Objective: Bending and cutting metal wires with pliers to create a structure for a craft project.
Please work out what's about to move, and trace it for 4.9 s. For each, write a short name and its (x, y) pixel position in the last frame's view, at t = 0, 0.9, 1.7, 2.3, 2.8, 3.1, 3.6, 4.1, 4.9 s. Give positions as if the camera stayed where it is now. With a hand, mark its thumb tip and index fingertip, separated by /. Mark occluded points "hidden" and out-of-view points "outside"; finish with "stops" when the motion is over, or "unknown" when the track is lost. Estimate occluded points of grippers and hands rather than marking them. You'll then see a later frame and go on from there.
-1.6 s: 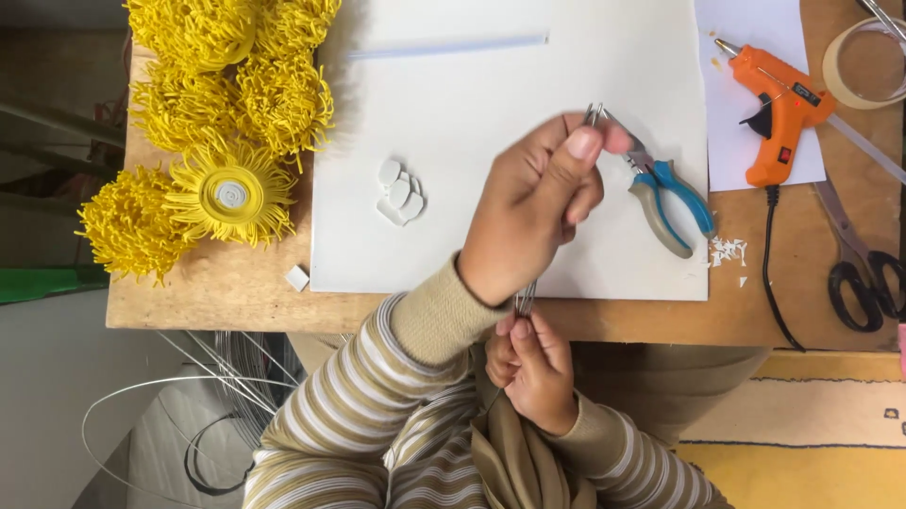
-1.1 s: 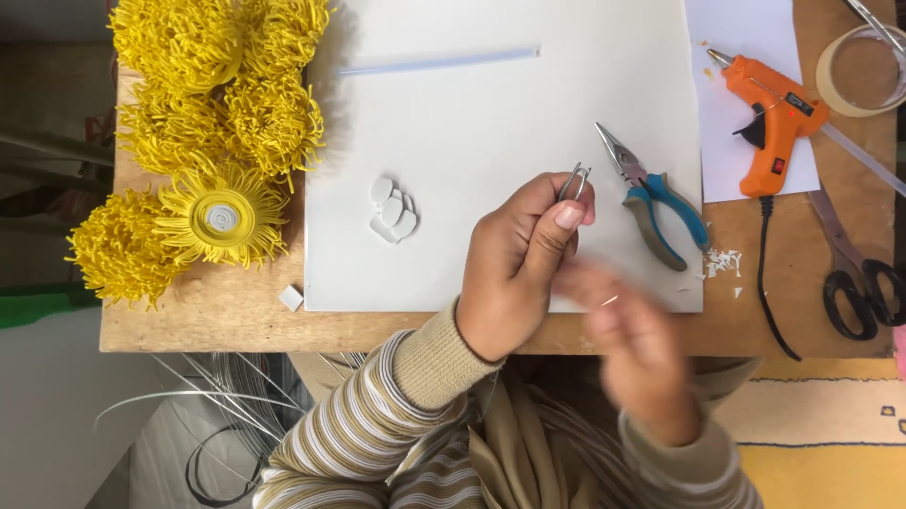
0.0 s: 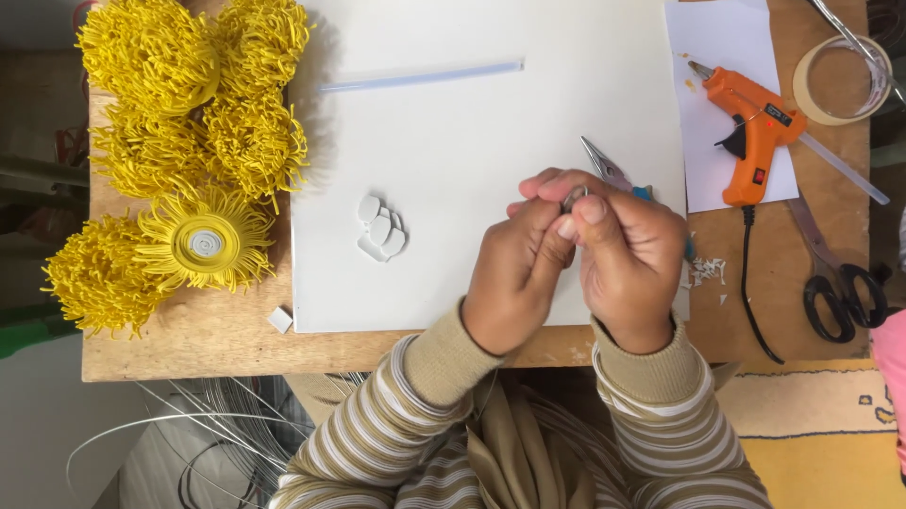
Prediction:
blue and grey needle-nose pliers: (631, 194) (631, 194) (631, 194) (629, 202) (669, 246) (649, 253) (700, 235) (635, 228) (614, 252)
short folded metal wire: (572, 202) (572, 222) (577, 308) (592, 272) stops
long folded metal wire with looped tip: (579, 194) (555, 188) (485, 147) (566, 186) (579, 210) (581, 215) (573, 216) (583, 226) (573, 220)
long silver wire strand from coil: (156, 418) (159, 409) (171, 405) (147, 448) (159, 447) (149, 405) (144, 405) (151, 395) (167, 457)
left hand: (565, 215)/(578, 242) (552, 218)/(560, 213) (482, 164)/(510, 153) (562, 210)/(579, 230) (572, 224)/(588, 254) (573, 230)/(587, 265) (565, 230)/(577, 263) (570, 240)/(586, 279) (571, 228)/(589, 251)
right hand: (579, 201)/(544, 199) (573, 185)/(563, 179) (555, 205)/(566, 172) (623, 233)/(658, 186) (665, 274)/(655, 211) (646, 285)/(648, 206) (687, 272)/(662, 257) (671, 272)/(651, 199) (627, 292)/(610, 237)

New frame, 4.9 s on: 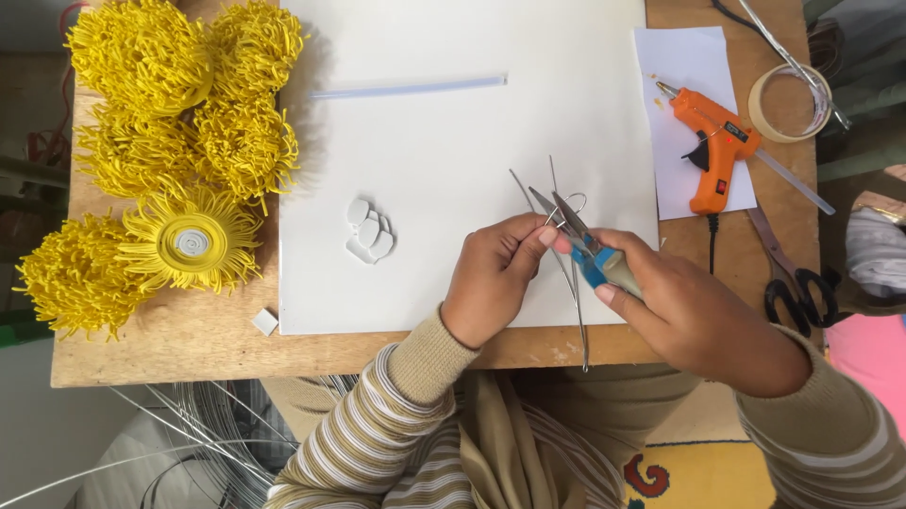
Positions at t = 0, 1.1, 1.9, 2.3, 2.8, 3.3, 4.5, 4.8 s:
blue and grey needle-nose pliers: (593, 252) (624, 241) (621, 230) (632, 229) (636, 228) (644, 229) (631, 189) (606, 292)
long folded metal wire with looped tip: (555, 219) (561, 219) (560, 212) (564, 212) (560, 208) (566, 216) (454, 229) (436, 186)
long silver wire strand from coil: (149, 451) (141, 374) (134, 374) (138, 375) (133, 379) (132, 380) (116, 384) (110, 390)
left hand: (552, 227)/(570, 249) (555, 226)/(553, 261) (552, 222)/(544, 256) (555, 221)/(549, 257) (551, 219)/(552, 253) (559, 225)/(560, 264) (425, 349)/(467, 349) (432, 338)/(463, 315)
right hand: (605, 289)/(589, 238) (626, 272)/(621, 225) (614, 257)/(622, 233) (634, 261)/(628, 226) (640, 263)/(630, 218) (631, 263)/(642, 227) (630, 222)/(638, 208) (621, 331)/(580, 306)

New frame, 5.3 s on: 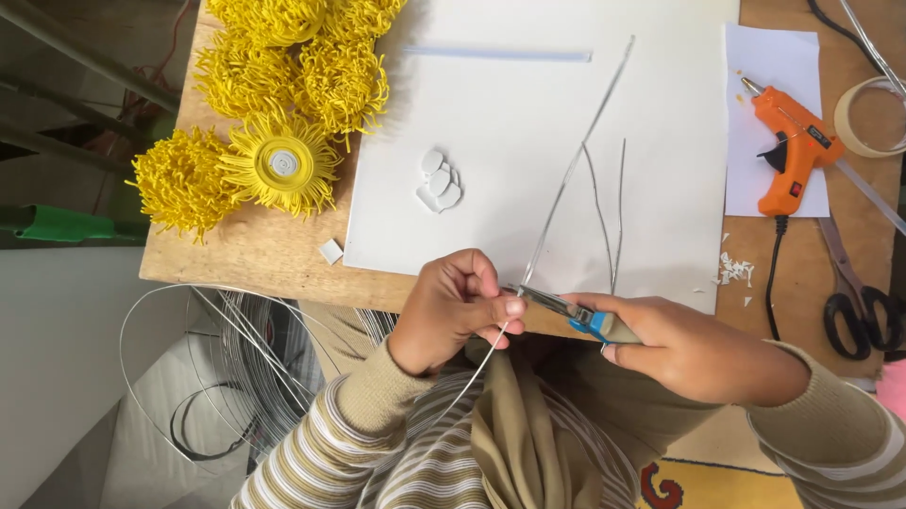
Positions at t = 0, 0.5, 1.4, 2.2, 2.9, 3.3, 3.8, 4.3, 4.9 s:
blue and grey needle-nose pliers: (583, 318) (590, 281) (577, 294) (575, 292) (579, 284) (578, 277) (590, 269) stops
long folded metal wire with looped tip: (571, 170) (594, 158) (623, 122) (641, 128) (635, 128) (632, 121) (621, 124) (616, 143) (613, 141)
long silver wire strand from coil: (184, 286) (201, 282) (214, 266) (215, 266) (216, 267) (220, 265) (225, 265) stops
left hand: (523, 304)/(493, 295) (515, 311)/(529, 303) (531, 303)/(534, 289) (545, 303)/(547, 302) (548, 300)/(545, 301) (546, 291)/(543, 298) (539, 292)/(555, 306) stops
right hand: (606, 347)/(562, 299) (597, 310)/(574, 288) (610, 325)/(571, 279) (606, 325)/(560, 279) (587, 309)/(576, 301) (580, 303)/(575, 282) (593, 297)/(590, 281) (593, 300)/(597, 287) (582, 294)/(587, 286)

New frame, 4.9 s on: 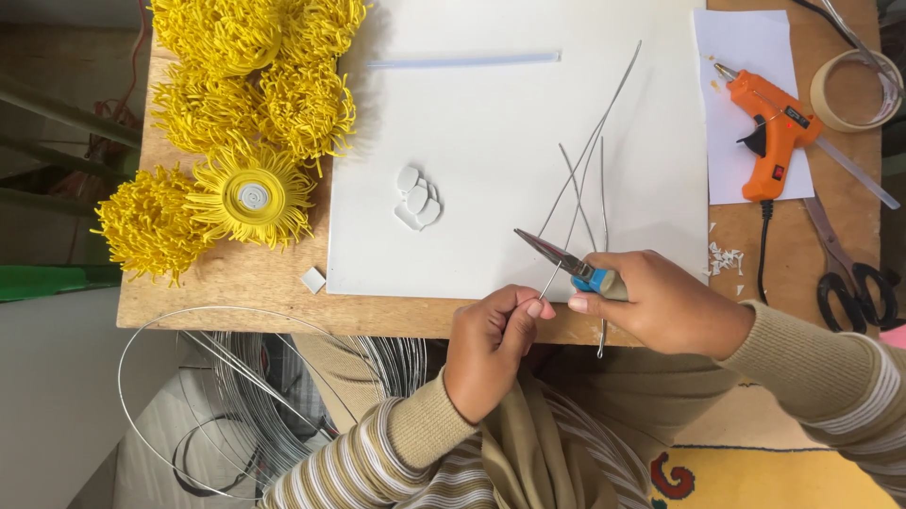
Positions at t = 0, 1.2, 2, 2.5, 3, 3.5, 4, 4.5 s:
blue and grey needle-nose pliers: (586, 274) (577, 279) (583, 294) (584, 279) (569, 380) (669, 183) (667, 193) (667, 193)
long folded metal wire with looped tip: (589, 150) (580, 145) (582, 162) (582, 162) (529, 145) (521, 170) (552, 215) (807, 192)
long silver wire strand from coil: (205, 308) (207, 306) (129, 326) (206, 283) (232, 286) (233, 286) (226, 285) (230, 293)
left hand: (537, 302)/(549, 320) (524, 305)/(538, 317) (531, 308)/(543, 317) (467, 269)/(482, 276) (512, 232)/(517, 260) (520, 253)/(525, 286) (539, 285)/(545, 322) (523, 311)/(568, 294)
right hand: (574, 299)/(579, 288) (576, 307)/(569, 299) (564, 328)/(587, 345) (605, 330)/(544, 288) (588, 415)/(540, 382) (654, 208)/(686, 177) (640, 197)/(663, 164) (737, 212)/(707, 199)

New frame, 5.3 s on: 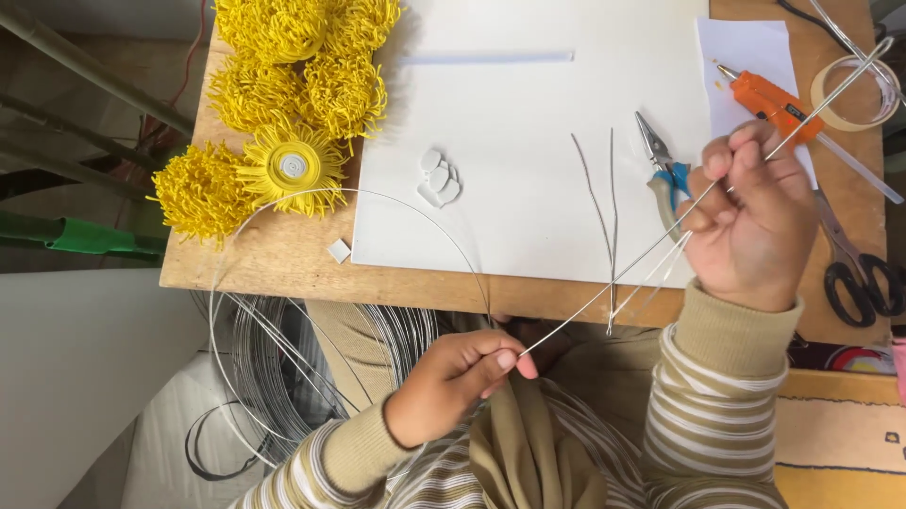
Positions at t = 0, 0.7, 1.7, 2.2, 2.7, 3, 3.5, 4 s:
long folded metal wire with looped tip: (779, 150) (645, 271) (632, 202) (595, 214) (595, 225) (589, 227) (582, 210) (606, 186)
long silver wire strand from coil: (340, 189) (318, 202) (341, 220) (335, 210) (337, 227) (336, 227) (331, 217) (330, 205)
left hand: (516, 355)/(534, 375) (493, 389)/(506, 407) (503, 361)/(515, 365) (530, 339)/(539, 327) (535, 338)/(551, 350) (533, 335)/(553, 342) (536, 320)/(557, 330) (546, 300)/(561, 318)
right hand: (740, 145)/(737, 150) (586, 286)/(569, 305) (610, 199)/(588, 242) (576, 206)/(558, 242) (595, 199)/(569, 145) (592, 199)/(599, 131) (590, 185)/(557, 150) (614, 161)/(589, 167)

